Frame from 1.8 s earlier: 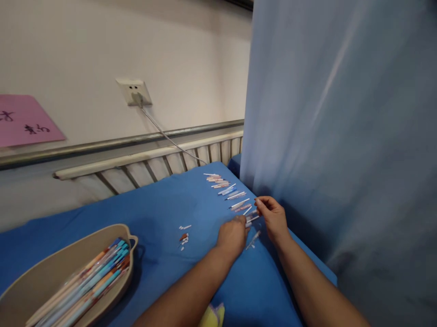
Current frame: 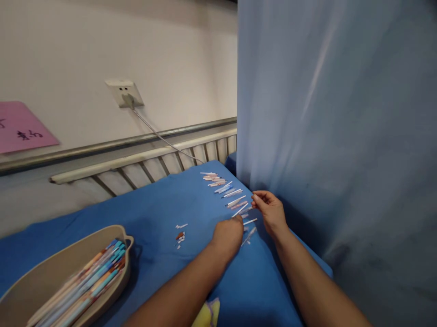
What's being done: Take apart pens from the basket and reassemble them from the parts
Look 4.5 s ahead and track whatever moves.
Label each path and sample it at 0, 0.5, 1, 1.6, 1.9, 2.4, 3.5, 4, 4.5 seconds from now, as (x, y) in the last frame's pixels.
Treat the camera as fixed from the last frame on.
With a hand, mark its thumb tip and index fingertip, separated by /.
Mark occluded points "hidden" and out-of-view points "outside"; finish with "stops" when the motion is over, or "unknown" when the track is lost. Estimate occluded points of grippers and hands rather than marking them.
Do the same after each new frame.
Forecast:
white pen refill: (249, 222) (188, 226) (173, 229) (178, 231) (185, 230) (194, 230) (215, 219) (217, 216) (218, 215)
translucent lower pen barrel: hidden hidden (169, 240) (173, 243) (180, 242) (187, 243) hidden (200, 240) (198, 242)
left hand: (237, 227)/(240, 225) (195, 227)/(200, 236) (179, 231)/(184, 234) (185, 233)/(189, 235) (193, 236)/(193, 242) (199, 243)/(195, 252) (195, 239)/(199, 246) (201, 241)/(205, 249) (202, 243)/(209, 242)
right hand: (254, 196)/(254, 194) (216, 225)/(217, 223) (194, 237)/(194, 236) (193, 239)/(194, 238) (192, 242)/(197, 239) (192, 252)/(196, 243) (207, 220)/(208, 227) (210, 216)/(208, 222) (212, 216)/(210, 222)

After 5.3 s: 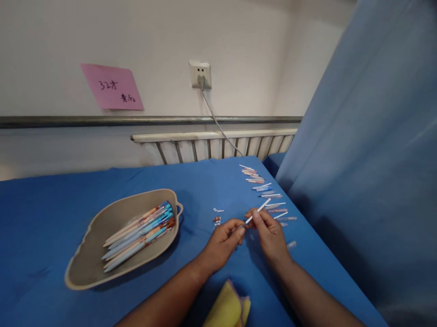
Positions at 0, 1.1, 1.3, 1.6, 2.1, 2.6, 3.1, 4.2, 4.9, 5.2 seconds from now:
white pen refill: (257, 212) (248, 219) (247, 220) (249, 224) (240, 236) (225, 219) (232, 227) (234, 237) hidden hidden
translucent pink upper pen barrel: (292, 245) (292, 245) (292, 245) (287, 245) (279, 232) (240, 209) (245, 218) (241, 226) (249, 220) (249, 217)
translucent lower pen barrel: (239, 228) hidden hidden hidden hidden hidden hidden (227, 242) (227, 236) (227, 233)
left hand: (247, 229)/(248, 232) (246, 224)/(249, 226) (245, 224)/(248, 228) (247, 228)/(249, 232) (238, 242)/(239, 245) (224, 224)/(227, 227) (230, 232)/(232, 235) (232, 236)/(235, 238) (229, 228)/(229, 244) (231, 233)/(227, 240)
right hand: (255, 213)/(245, 216) (274, 207)/(271, 207) (292, 229)/(285, 225) (297, 247)/(284, 241) (276, 235)/(274, 233) (248, 211)/(246, 215) (252, 213)/(253, 217) (237, 227)/(239, 231) (231, 230)/(232, 230) (230, 228)/(231, 228)

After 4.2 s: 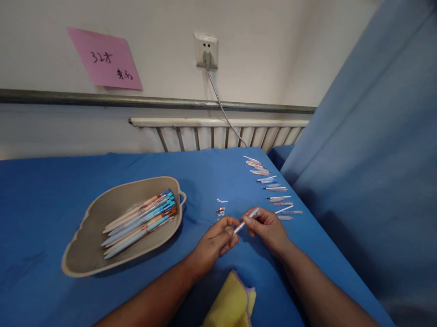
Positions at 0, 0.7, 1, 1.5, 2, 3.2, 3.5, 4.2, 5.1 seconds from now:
translucent pink upper pen barrel: (250, 218) (254, 212) (253, 210) (257, 210) (255, 211) (256, 210) (253, 208) (259, 221) (248, 218)
translucent lower pen barrel: (231, 233) (231, 227) (232, 224) (230, 226) (231, 228) (235, 222) (233, 225) (236, 235) (236, 233)
small white pen clicker piece: (289, 244) (289, 244) (289, 244) (289, 244) (289, 244) (289, 244) (289, 244) (289, 244) (270, 224)
left hand: (237, 228)/(239, 229) (234, 219)/(233, 235) (237, 224)/(231, 231) (237, 227)/(233, 233) (235, 221)/(236, 238) (236, 222)/(232, 234) (236, 225)/(231, 236) (232, 230)/(235, 245) (241, 236)/(243, 232)
right hand: (243, 219)/(243, 222) (237, 221)/(237, 221) (236, 219)/(236, 219) (241, 217)/(240, 220) (238, 219)/(238, 222) (237, 219)/(236, 220) (238, 219)/(237, 222) (240, 231)/(239, 231) (290, 243)/(286, 247)

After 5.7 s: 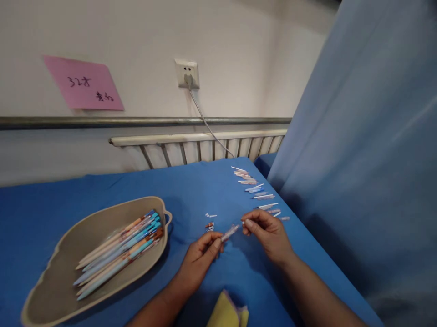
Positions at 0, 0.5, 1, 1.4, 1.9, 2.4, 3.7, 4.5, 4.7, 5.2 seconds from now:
translucent pink upper pen barrel: (231, 233) (233, 235) (234, 235) (234, 232) (233, 235) (230, 229) (239, 234) (240, 236) (239, 233) (231, 226)
translucent lower pen barrel: (221, 241) hidden hidden hidden hidden (216, 245) (226, 250) (228, 251) (227, 247) (221, 245)
left hand: (224, 241)/(226, 246) (224, 244)/(227, 245) (224, 245)/(227, 243) (224, 243)/(227, 241) (225, 245)/(227, 242) (225, 244)/(224, 240) (232, 249)/(233, 253) (232, 252)/(233, 255) (231, 248)/(231, 252) (230, 249)/(226, 241)
right hand: (245, 221)/(242, 221) (249, 228)/(244, 230) (252, 228)/(245, 229) (250, 226)/(245, 229) (248, 231)/(242, 234) (243, 243)/(241, 246) (249, 217)/(248, 222) (248, 222)/(250, 226) (248, 218)/(250, 224) (232, 245)/(238, 252)

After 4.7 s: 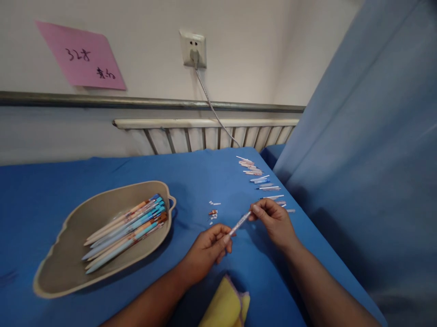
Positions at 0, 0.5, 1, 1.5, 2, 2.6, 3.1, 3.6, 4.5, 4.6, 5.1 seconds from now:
translucent pink upper pen barrel: (242, 221) (234, 213) (236, 217) (211, 197) (241, 219) (245, 219) (244, 219) (244, 221) (245, 221) (245, 220) (248, 217)
translucent lower pen barrel: (229, 234) (223, 231) (225, 234) (206, 217) (224, 237) (226, 247) (231, 240) (227, 252) (227, 249) (229, 245) (228, 243)
left hand: (233, 235)/(234, 239) (233, 236)/(228, 228) (235, 237)/(229, 231) (212, 215)/(215, 214) (235, 238)/(230, 233) (233, 233)/(236, 246) (236, 240)/(235, 243) (234, 235)/(238, 247) (234, 237)/(238, 245) (236, 242)/(235, 242) (235, 240)/(235, 242)
right hand: (253, 207)/(253, 213) (234, 232)/(240, 239) (239, 220)/(240, 230) (243, 217)/(247, 221) (230, 225)/(236, 227) (233, 226)/(238, 231) (235, 224)/(240, 230) (236, 225)/(240, 231) (237, 224)/(240, 230) (236, 225)/(240, 231) (240, 221)/(243, 227)

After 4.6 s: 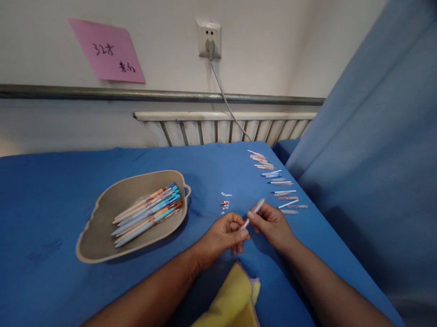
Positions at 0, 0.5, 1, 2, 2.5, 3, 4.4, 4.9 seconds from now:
white pen refill: (245, 225) (246, 222) (246, 216) (247, 219) (245, 216) (245, 216) (247, 216) (249, 218)
translucent pink upper pen barrel: (256, 209) (259, 206) (280, 190) (262, 204) (255, 216) (265, 199) (264, 204) (265, 207)
right hand: (247, 213)/(251, 219) (251, 209)/(253, 216) (272, 198)/(269, 201) (260, 207)/(263, 213) (256, 220)/(256, 219) (259, 203)/(260, 209) (256, 207)/(258, 213) (257, 212)/(256, 215)

